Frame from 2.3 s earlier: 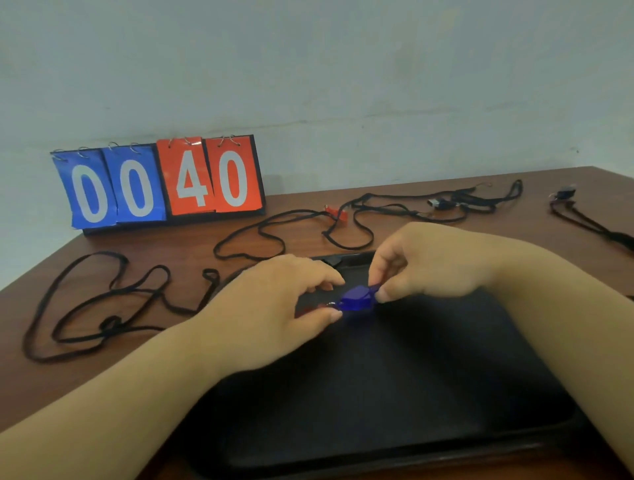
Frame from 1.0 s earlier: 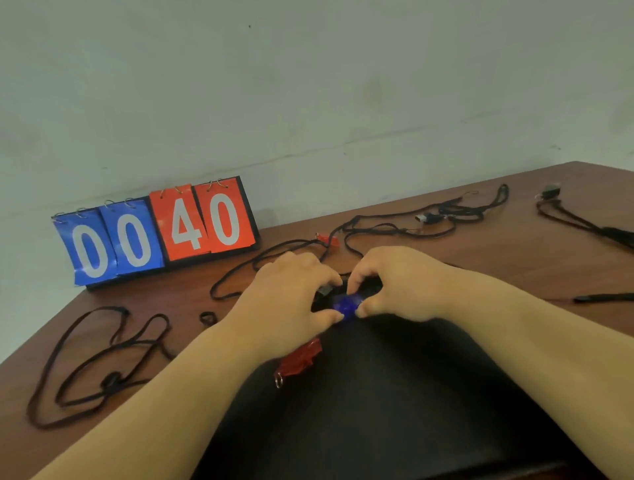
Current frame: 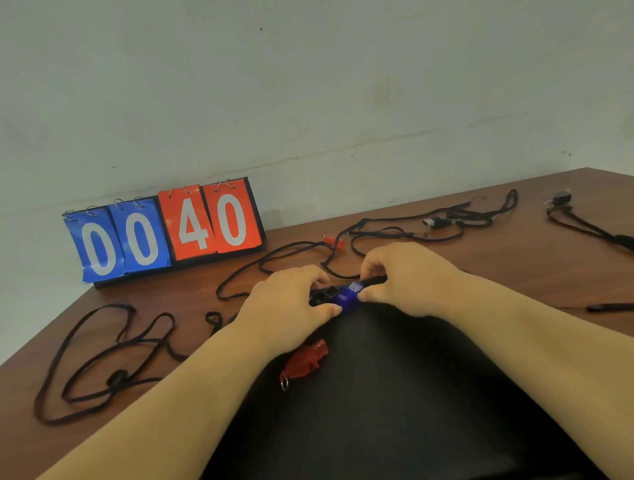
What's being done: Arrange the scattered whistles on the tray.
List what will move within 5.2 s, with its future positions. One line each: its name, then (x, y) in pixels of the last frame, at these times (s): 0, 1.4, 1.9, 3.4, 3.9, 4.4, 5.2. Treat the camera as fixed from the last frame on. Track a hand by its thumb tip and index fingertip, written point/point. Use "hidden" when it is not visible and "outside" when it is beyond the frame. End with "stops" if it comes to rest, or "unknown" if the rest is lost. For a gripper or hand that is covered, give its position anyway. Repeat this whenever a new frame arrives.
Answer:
red whistle: (304, 361) (348, 329) (360, 325) (367, 295) (369, 291) (372, 292) (376, 287)
black whistle: (437, 223) (437, 223) (437, 223) (437, 223) (437, 223) (437, 223) (424, 227)
left hand: (342, 306)/(331, 277) (343, 339)/(339, 318) (356, 331)/(355, 321) (372, 304)/(354, 269) (376, 300)/(355, 269) (371, 280)/(353, 254) (341, 245)/(332, 242)
right hand: (355, 294)/(358, 278) (359, 335)/(355, 323) (371, 320)/(368, 317) (377, 293)/(372, 278) (383, 287)/(371, 276) (399, 278)/(378, 265) (420, 226)/(412, 220)

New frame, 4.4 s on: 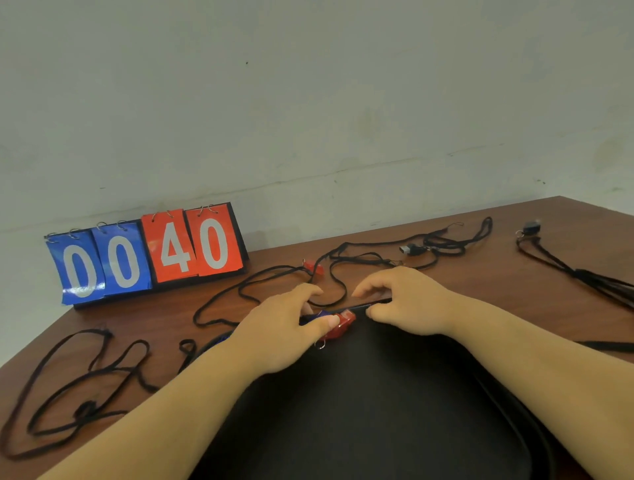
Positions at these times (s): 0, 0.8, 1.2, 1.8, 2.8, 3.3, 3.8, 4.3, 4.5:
red whistle: (314, 268) (313, 262) (302, 250) (351, 349) (338, 328) (341, 314) (358, 314) (368, 332) (367, 329)
black whistle: (412, 249) (400, 255) (401, 252) (387, 281) (399, 366) stops
left hand: (339, 313)/(326, 285) (320, 270)/(312, 267) (304, 255)/(298, 246) (364, 366)/(363, 346) (340, 336)/(343, 320) (332, 314)/(332, 300) (361, 329)/(350, 318) (371, 345)/(356, 315) (366, 341)/(345, 284)
right hand: (369, 309)/(350, 295) (396, 253)/(389, 247) (396, 255)/(397, 248) (378, 296)/(382, 280) (360, 352)/(357, 343) (360, 303)/(358, 299) (366, 321)/(360, 306) (375, 333)/(367, 319) (373, 327)/(363, 302)

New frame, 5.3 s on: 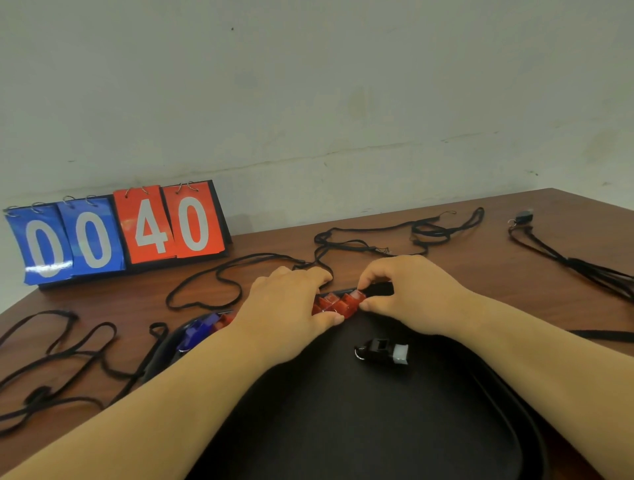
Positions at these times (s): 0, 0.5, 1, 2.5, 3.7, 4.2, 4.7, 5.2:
black whistle: (384, 352) (388, 352) (379, 327) (372, 301) hidden hidden hidden (375, 298)
black whistle: (523, 218) (523, 218) (523, 218) (523, 218) (523, 218) (520, 218) (525, 199) (456, 187)
left hand: (348, 313)/(335, 265) (381, 346)/(378, 335) (374, 346)/(386, 314) (374, 349)/(363, 283) (514, 260)/(480, 211) (534, 224)/(513, 210) (522, 206)/(526, 201) (458, 196)/(453, 184)
right hand: (358, 302)/(354, 284) (392, 347)/(395, 323) (392, 330)/(388, 319) (388, 309)/(376, 273) (565, 225)/(554, 202) (544, 216)/(524, 199) (535, 199)/(533, 197) (469, 186)/(466, 179)

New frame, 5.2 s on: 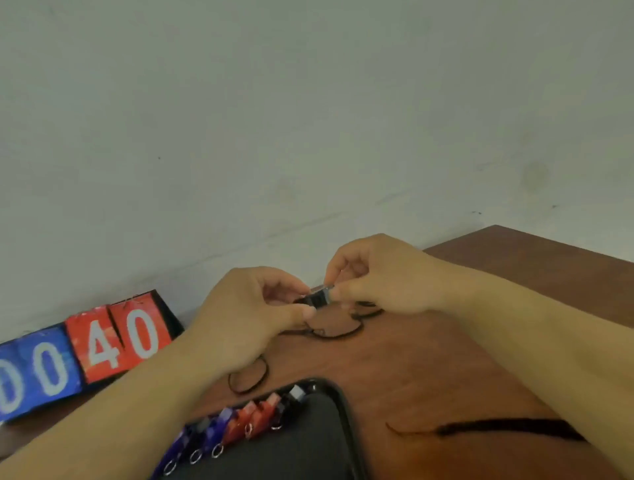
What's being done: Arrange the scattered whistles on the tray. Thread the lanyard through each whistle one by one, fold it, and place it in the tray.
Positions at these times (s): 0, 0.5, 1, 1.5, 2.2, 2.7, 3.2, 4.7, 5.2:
black whistle: (317, 298) (304, 458) (317, 414) (315, 393) (307, 401) (302, 407) stops
black lanyard: outside outside outside outside outside outside outside (69, 472) outside
left hand: (317, 308)/(312, 297) (300, 476)/(304, 449) (314, 427)/(297, 369) (310, 407)/(289, 364) (124, 479)/(115, 413) outside outside outside outside
right hand: (329, 295)/(326, 288) (320, 471)/(306, 443) (320, 422)/(311, 392) (319, 398)/(314, 370) (211, 453)/(212, 414) outside outside (170, 412)/(172, 414) outside

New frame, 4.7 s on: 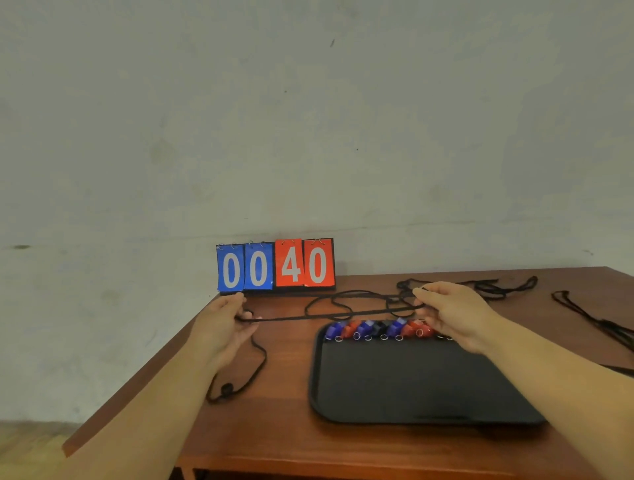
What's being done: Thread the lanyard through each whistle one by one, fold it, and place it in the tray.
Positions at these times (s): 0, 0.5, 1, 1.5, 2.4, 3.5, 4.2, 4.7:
black lanyard: (327, 316) (340, 320) (348, 310) (348, 312) (358, 298) (326, 281) (376, 321) (375, 398)
left hand: (242, 297)/(246, 299) (255, 293)/(259, 297) (271, 305)/(276, 312) (267, 311)/(274, 319) (388, 302)/(390, 304) (299, 203)/(329, 225) (327, 304)/(331, 329) (330, 386)/(312, 401)
right hand: (416, 294)/(412, 296) (438, 325)/(433, 322) (445, 275)/(441, 261) (447, 268)/(446, 274) (377, 255)/(377, 253) (345, 340)/(347, 340) (434, 337)/(432, 335) (431, 402)/(429, 403)

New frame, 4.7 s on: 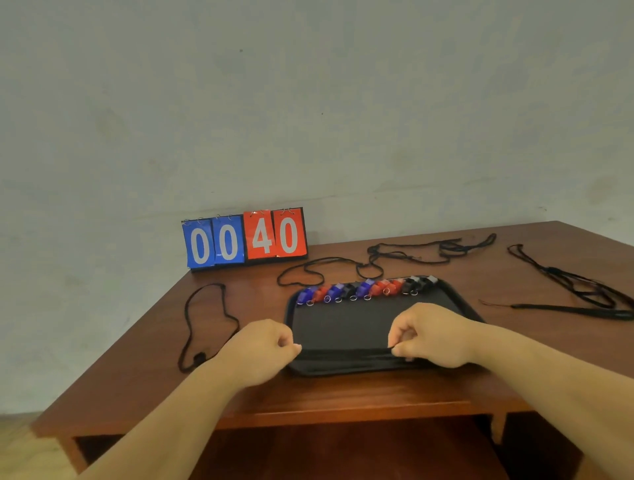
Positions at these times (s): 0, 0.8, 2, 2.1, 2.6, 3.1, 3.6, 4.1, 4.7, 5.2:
black lanyard: (191, 325) (191, 325) (191, 325) (188, 327) (235, 332) (238, 320) (293, 323) (282, 311) (278, 319) (264, 278)
left hand: (300, 345)/(282, 360) (314, 356)/(316, 358) (200, 369)/(205, 344) (200, 366)/(206, 356) (197, 362)/(197, 367) (150, 328)/(160, 323) (247, 333)/(250, 327) (235, 324)/(236, 342) (296, 322)/(287, 286) (246, 217)/(249, 245)
right hand: (393, 350)/(391, 351) (388, 351)/(388, 353) (222, 352)/(212, 331) (217, 362)/(211, 344) (241, 303)/(240, 308) (298, 301)/(294, 293) (341, 299)/(331, 297) (350, 281)/(349, 279) (283, 273)/(279, 275) (325, 297)/(325, 296)

